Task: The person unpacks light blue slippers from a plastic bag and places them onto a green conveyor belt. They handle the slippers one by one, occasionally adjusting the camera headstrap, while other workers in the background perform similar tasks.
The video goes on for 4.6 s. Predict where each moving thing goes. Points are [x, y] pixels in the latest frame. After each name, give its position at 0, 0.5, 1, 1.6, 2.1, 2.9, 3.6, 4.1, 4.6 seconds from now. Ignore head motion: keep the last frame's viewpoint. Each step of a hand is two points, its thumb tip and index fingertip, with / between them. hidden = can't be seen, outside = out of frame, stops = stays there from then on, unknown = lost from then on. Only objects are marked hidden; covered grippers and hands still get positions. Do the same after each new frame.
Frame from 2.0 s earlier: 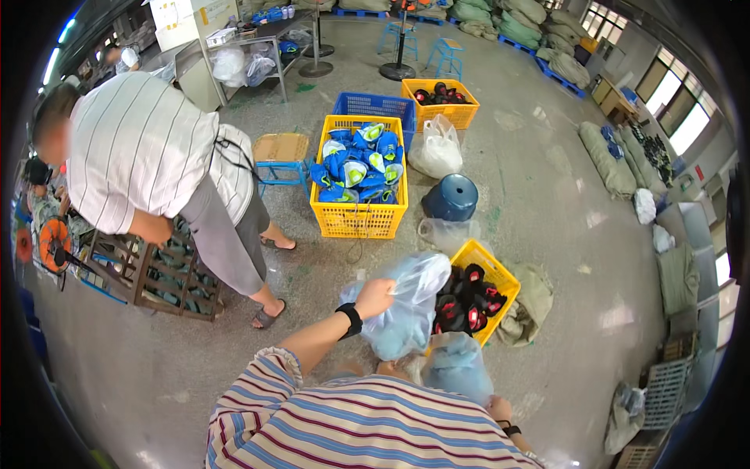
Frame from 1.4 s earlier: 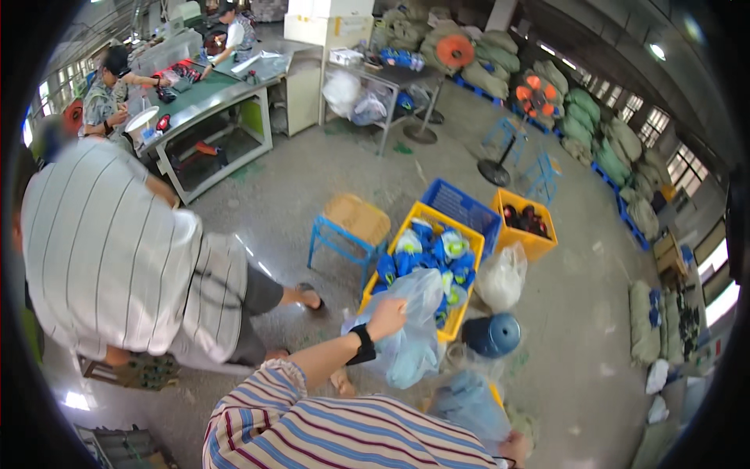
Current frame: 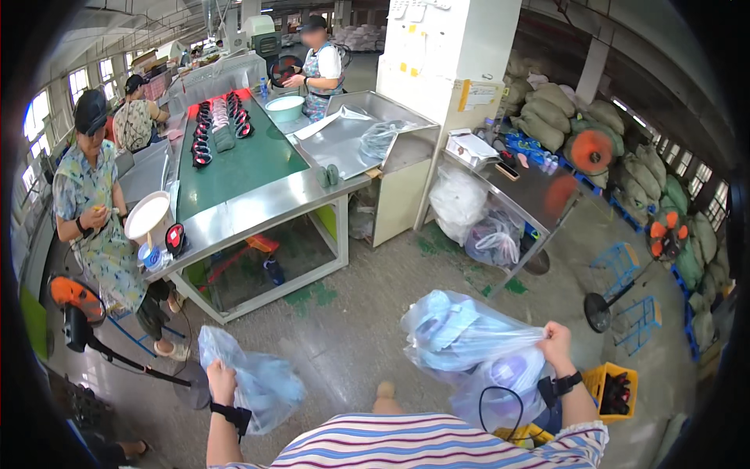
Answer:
clear plastic bag of light blue slippers: [255, 382] [304, 178] [327, 130] [349, 103] [349, 138] [361, 126] [356, 154] stops
bunch of plastic bags of blue and purple slippers: [478, 354] [528, 223] [536, 165] [500, 145] [459, 112] hidden hidden hidden hidden
left hand: [229, 372]/[227, 372] [260, 157]/[259, 156] [304, 91]/[304, 88] [339, 69]/[337, 70] [326, 139]/[323, 131] [354, 112]/[355, 113] [354, 154]/[346, 150] [353, 148]/[349, 142] [353, 143]/[347, 135]
right hand: [538, 344]/[546, 339] [572, 209]/[574, 205] [552, 167]/[553, 165] [494, 136]/[493, 133] [400, 124]/[393, 119] [375, 112]/[373, 110] [352, 133]/[351, 131] [357, 136]/[357, 135] [361, 145]/[357, 141]

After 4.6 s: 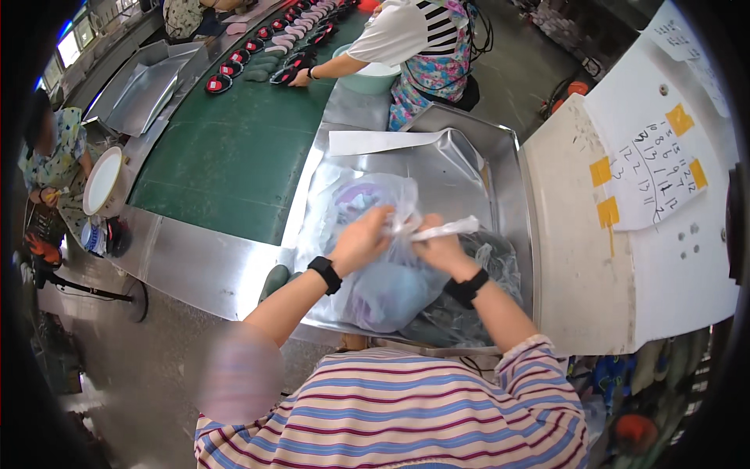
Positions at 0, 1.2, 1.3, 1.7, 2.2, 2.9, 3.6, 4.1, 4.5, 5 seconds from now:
clear plastic bag of light blue slippers: [375, 252] [377, 268] [381, 265] [366, 272] [393, 231] [372, 231] [380, 230] [383, 209] stops
light blue slipper: hidden hidden hidden hidden hidden [378, 222] [378, 222] [396, 235] [403, 222] [357, 235]
light blue slipper: hidden hidden hidden hidden hidden hidden [408, 249] [401, 219] [422, 208] [417, 186]
left hand: [388, 239]/[390, 211] [364, 257]/[371, 237] [386, 272]/[386, 250] [368, 230]/[350, 227] [318, 262]/[304, 239] [302, 303]/[300, 286] [322, 280]/[323, 286] [372, 223]/[337, 188] [391, 262]/[376, 227] [332, 234]/[330, 223]
right hand: [415, 241]/[413, 227] [460, 141]/[445, 121] [389, 226]/[368, 203] [373, 206]/[377, 192] [468, 185]/[470, 177] [437, 266]/[438, 261] [447, 223]/[447, 208] [402, 236]/[412, 207] [425, 229]/[426, 215] [428, 200]/[413, 202]

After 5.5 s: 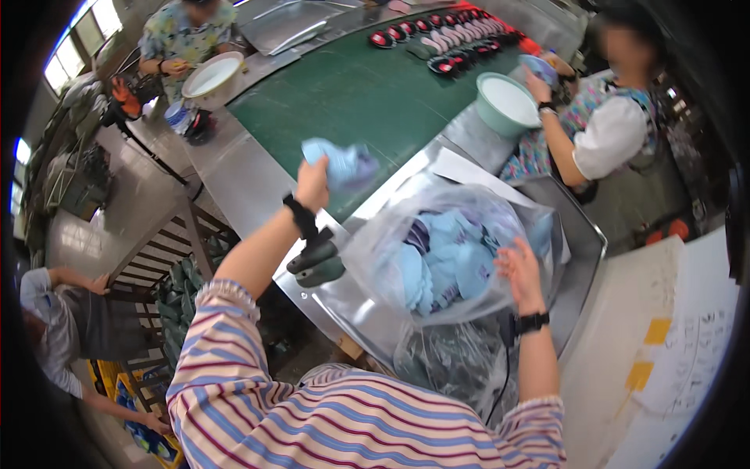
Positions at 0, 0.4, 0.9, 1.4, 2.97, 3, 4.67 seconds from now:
light blue slipper: [340, 164] [310, 84] stops
light blue slipper: [410, 279] [410, 279] [402, 273] [441, 297] [392, 226] [394, 228] [313, 75]
light blue slipper: hidden hidden hidden [396, 300] [403, 277] [402, 278] hidden
left hand: [324, 155]/[326, 148] [416, 227]/[418, 202] [382, 288]/[391, 245] [408, 276]/[428, 250] [359, 218]/[372, 213] [356, 219]/[370, 213] [450, 275]/[436, 243]
right hand: [512, 251]/[514, 240] [464, 278]/[468, 263] [394, 282]/[408, 260] [464, 297]/[442, 260] [418, 310]/[415, 304] [421, 311]/[420, 303] [485, 286]/[493, 262]

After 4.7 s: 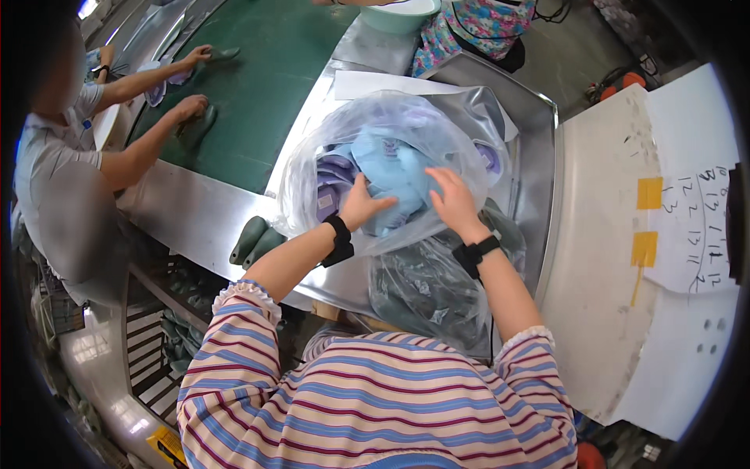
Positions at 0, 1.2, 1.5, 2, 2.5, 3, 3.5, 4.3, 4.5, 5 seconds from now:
light blue slipper: [398, 193] [442, 216] [545, 197] [504, 178] [504, 178] [504, 178] [504, 178] [504, 178] hidden hidden
light blue slipper: hidden [378, 160] [378, 160] [383, 149] [348, 188] [340, 228] [330, 210] [466, 127] hidden hidden
light blue slipper: hidden hidden hidden hidden [363, 203] [375, 332] [472, 276] [567, 190] [485, 215] [157, 72]
left hand: [390, 197]/[364, 171] [442, 238]/[445, 214] [513, 216]/[507, 181] [383, 159]/[370, 156] [336, 165]/[336, 149] [335, 182]/[344, 165] [319, 187]/[326, 154] [442, 140]/[448, 98] [473, 215]/[480, 168] [165, 71]/[166, 75]
right hand: [433, 194]/[429, 166] [467, 243]/[480, 193] [528, 230]/[567, 209] [421, 177]/[410, 150] [379, 218]/[374, 182] [371, 225]/[373, 148] [469, 186]/[448, 165] [574, 190]/[578, 180] [532, 198]/[535, 168] [386, 216]/[383, 209]

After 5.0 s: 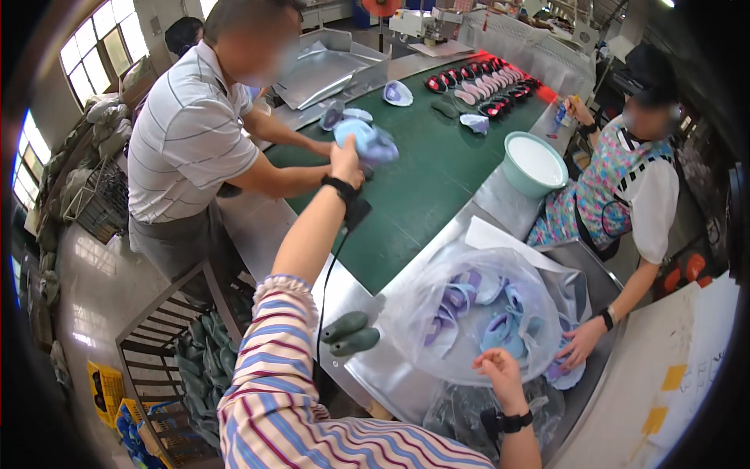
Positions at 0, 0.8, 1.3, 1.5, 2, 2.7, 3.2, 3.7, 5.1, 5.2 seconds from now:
light blue slipper: [366, 141] [337, 145] [320, 148] stops
light blue slipper: hidden hidden [459, 327] [447, 342] [409, 338] [403, 303] [446, 288] [488, 261] [445, 191] [445, 191]
light blue slipper: hidden hidden hidden [503, 346] [521, 346] [437, 359] [464, 338] [479, 330] [391, 271] [391, 271]
left hand: [354, 135]/[349, 137] [416, 334]/[414, 318] [423, 312]/[443, 343] [435, 328]/[451, 339] [409, 370]/[422, 350] [402, 376]/[416, 340] [427, 331]/[444, 317] [463, 290]/[476, 280] [434, 380]/[452, 362] [443, 366]/[454, 335]
right hand: [486, 363]/[485, 356] [449, 314]/[457, 283] [472, 353]/[471, 346] [471, 375]/[469, 368] [539, 370]/[543, 361] [462, 400]/[473, 338] [482, 362]/[493, 308] [493, 344]/[522, 321] [492, 341]/[488, 337] [497, 346]/[502, 332]

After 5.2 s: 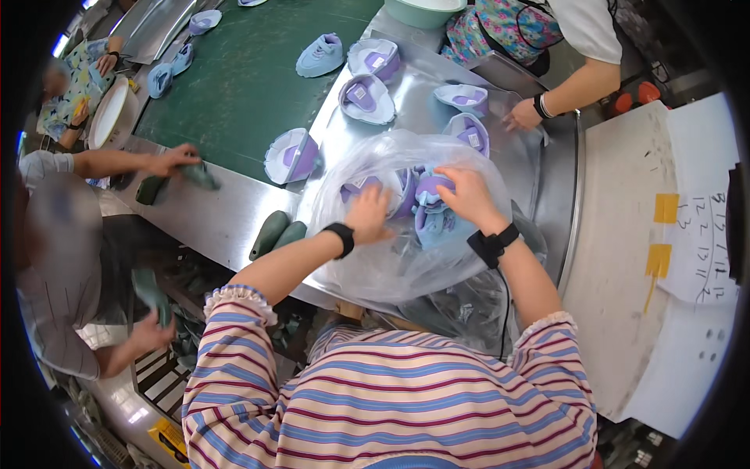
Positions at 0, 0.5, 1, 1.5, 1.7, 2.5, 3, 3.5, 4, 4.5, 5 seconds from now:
light blue slipper: [381, 193] [381, 203] [356, 195] [365, 183] [395, 151] [354, 48] stops
light blue slipper: hidden [383, 215] [342, 255] [364, 272] [357, 256] [134, 115] [141, 99] hidden hidden hidden hidden
light blue slipper: [436, 213] [440, 213] hidden hidden hidden [431, 210] [443, 217] [426, 202] [453, 185] [438, 181] [383, 233]
left hand: [393, 231]/[390, 193] [376, 217]/[375, 202] [313, 249]/[342, 208] [361, 252]/[364, 220] [333, 233]/[338, 228] [162, 119]/[158, 126] [418, 228]/[428, 205] [403, 200]/[402, 178] [239, 315]/[237, 295] [174, 297]/[175, 288] [318, 431]/[325, 424]
right hand: [441, 188]/[441, 171] [445, 202]/[446, 172] [405, 198]/[401, 166] [404, 191]/[413, 154] [425, 182]/[444, 155] [376, 225]/[370, 196] [465, 206]/[470, 189] [458, 230]/[458, 212] [481, 186]/[489, 153] [443, 202]/[451, 165] [414, 299]/[399, 278]

